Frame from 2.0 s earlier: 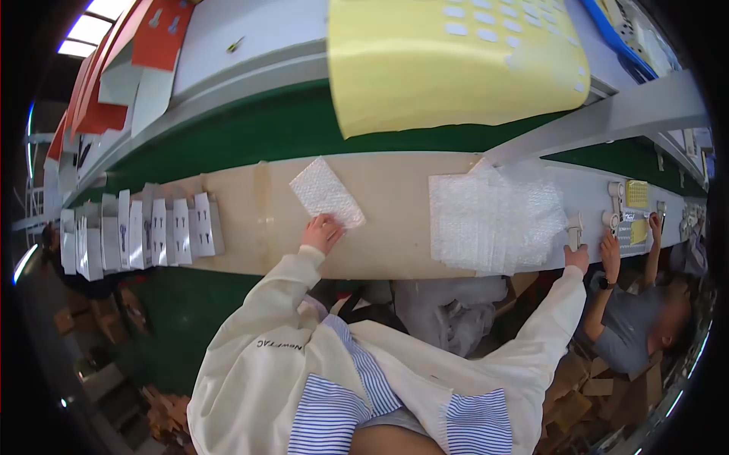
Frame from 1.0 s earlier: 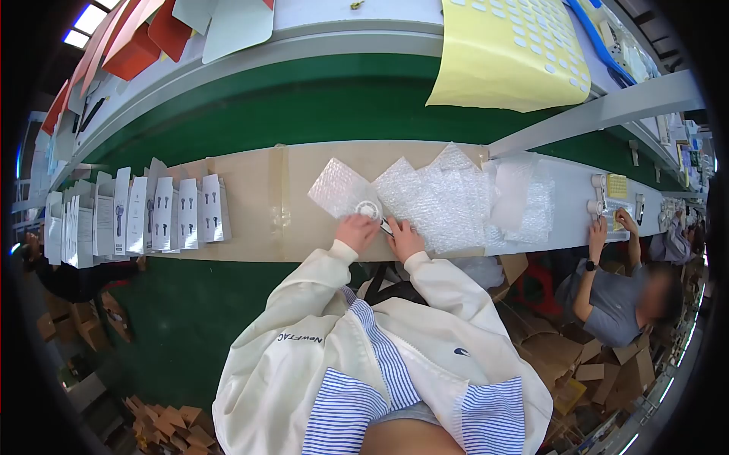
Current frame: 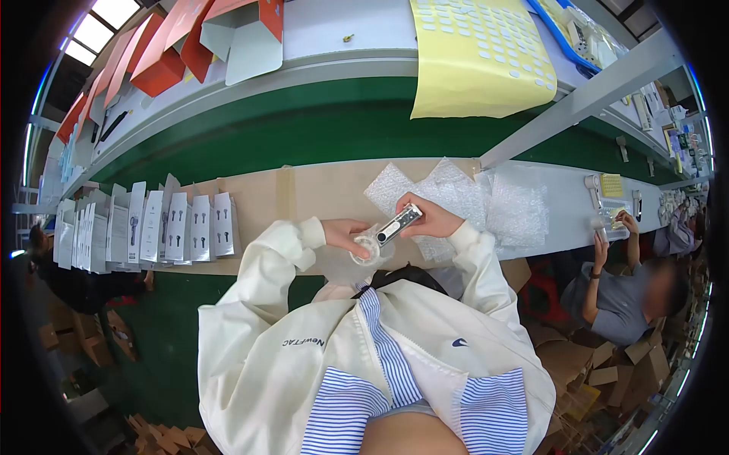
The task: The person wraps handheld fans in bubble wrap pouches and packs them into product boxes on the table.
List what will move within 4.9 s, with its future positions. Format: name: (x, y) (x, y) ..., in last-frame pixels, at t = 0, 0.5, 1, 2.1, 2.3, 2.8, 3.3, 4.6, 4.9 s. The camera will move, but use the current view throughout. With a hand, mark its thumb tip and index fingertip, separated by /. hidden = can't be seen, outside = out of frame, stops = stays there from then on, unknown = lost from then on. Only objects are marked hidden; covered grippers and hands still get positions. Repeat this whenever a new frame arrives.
white handheld fan: (382, 234) (378, 211) (335, 241) (266, 198) (262, 206) (256, 215) hidden hidden hidden
bubble wrap pouch: (349, 259) (375, 223) (334, 246) (272, 199) (267, 206) (260, 216) (264, 230) hidden hidden
white product box: (226, 225) (226, 225) (226, 225) (283, 225) (263, 224) (261, 233) (245, 225) (264, 116) (261, 112)
left hand: (367, 249)/(373, 228) (377, 207)/(384, 206) (300, 222)/(293, 207) (268, 242)/(259, 206) (245, 230)/(249, 207) (258, 224)/(256, 223) (258, 227)/(261, 225) (275, 122)/(257, 116) (338, 217)/(330, 194)
right hand: (404, 236)/(400, 214) (389, 216)/(400, 193) (332, 239)/(332, 212) (288, 212)/(304, 189) (282, 219)/(296, 199) (278, 225)/(284, 206) (271, 236)/(262, 222) (362, 308)/(367, 302) (375, 288)/(381, 282)

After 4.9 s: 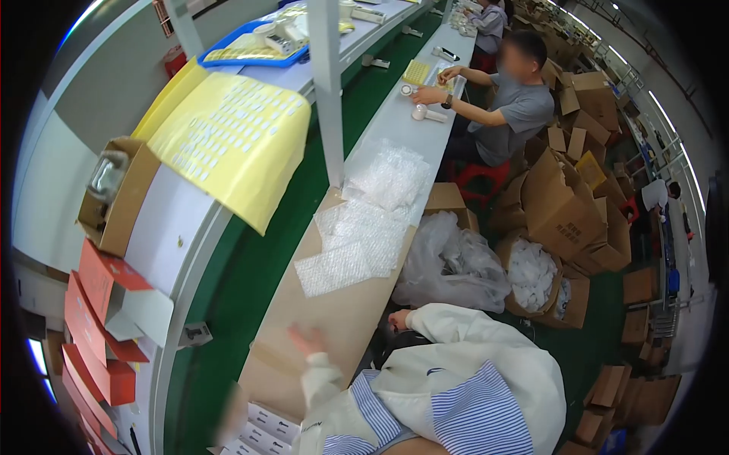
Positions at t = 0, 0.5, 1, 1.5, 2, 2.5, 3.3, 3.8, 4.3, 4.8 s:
bubble wrap pouch: (333, 268) (329, 270) (329, 293) (327, 299) stops
white handheld fan: (428, 114) (428, 114) (428, 114) (428, 114) (428, 117) (417, 141) (422, 132) (412, 120) (418, 124) (418, 124)
left hand: (313, 329)/(292, 325) (364, 302)/(347, 284) (373, 314)/(342, 303) (367, 310)/(345, 307) (357, 308)/(338, 307) (362, 313)/(344, 303) (358, 319)/(343, 309) (355, 316)/(342, 307) (354, 312)/(347, 311) (359, 315)/(352, 314)
right hand: (391, 329)/(388, 322) (381, 289)/(373, 283) (399, 207)/(403, 208) (421, 121)/(425, 111) (421, 119)/(424, 106) (435, 127)/(424, 128) (418, 129)/(422, 124) (415, 130)/(420, 121) (383, 295)/(361, 291) (386, 299)/(364, 298)

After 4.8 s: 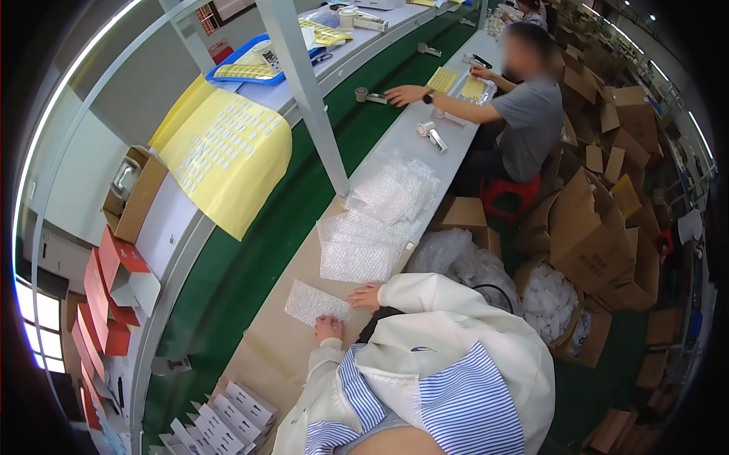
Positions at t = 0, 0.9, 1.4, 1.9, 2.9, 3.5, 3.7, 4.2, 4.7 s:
right hand: (374, 312)/(352, 307) (370, 305)/(367, 300) (373, 295)/(367, 291) (373, 295)/(371, 292) (375, 292)/(371, 286) stops

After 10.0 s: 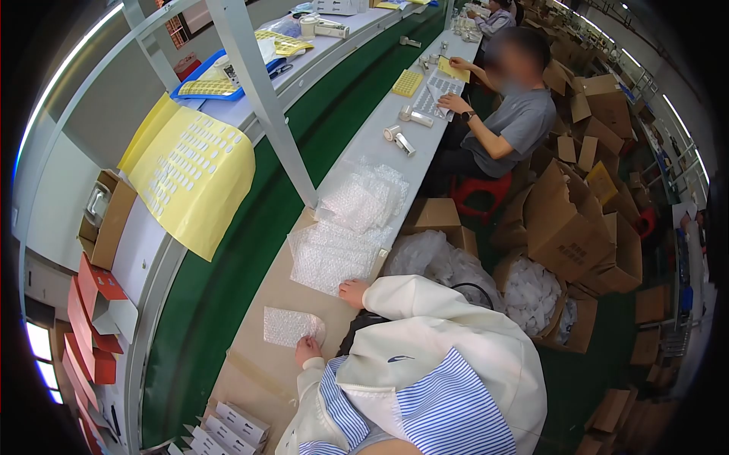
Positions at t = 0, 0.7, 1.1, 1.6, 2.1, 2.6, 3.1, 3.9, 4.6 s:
bubble wrap pouch: (294, 328) (294, 328) (292, 322) (292, 322) (290, 324) (290, 323) (289, 317) (285, 315) (282, 315)
left hand: (313, 339)/(308, 338) (313, 339)/(309, 339) (314, 336)/(309, 334) (312, 337)/(309, 337) (311, 337)/(307, 337) (311, 335)/(307, 335) (307, 331)/(303, 330) (303, 336)/(300, 334) (297, 338)/(295, 336)
right hand: (349, 299)/(344, 295) (346, 298)/(343, 294) (352, 300)/(349, 299) (369, 303)/(364, 300) (390, 305)/(386, 299) (424, 327)/(424, 318) (417, 336)/(419, 331) (414, 351)/(416, 346) (410, 353)/(412, 347)

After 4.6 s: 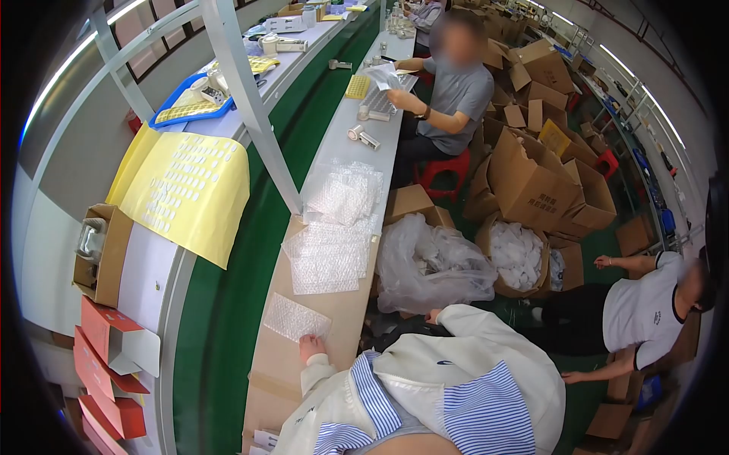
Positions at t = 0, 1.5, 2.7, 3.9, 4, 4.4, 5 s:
right hand: (425, 325)/(425, 320) (421, 322)/(421, 317) (415, 318)/(416, 313) (370, 308)/(357, 305) (369, 308)/(358, 305) (365, 303)/(355, 301) (370, 310)/(358, 304)

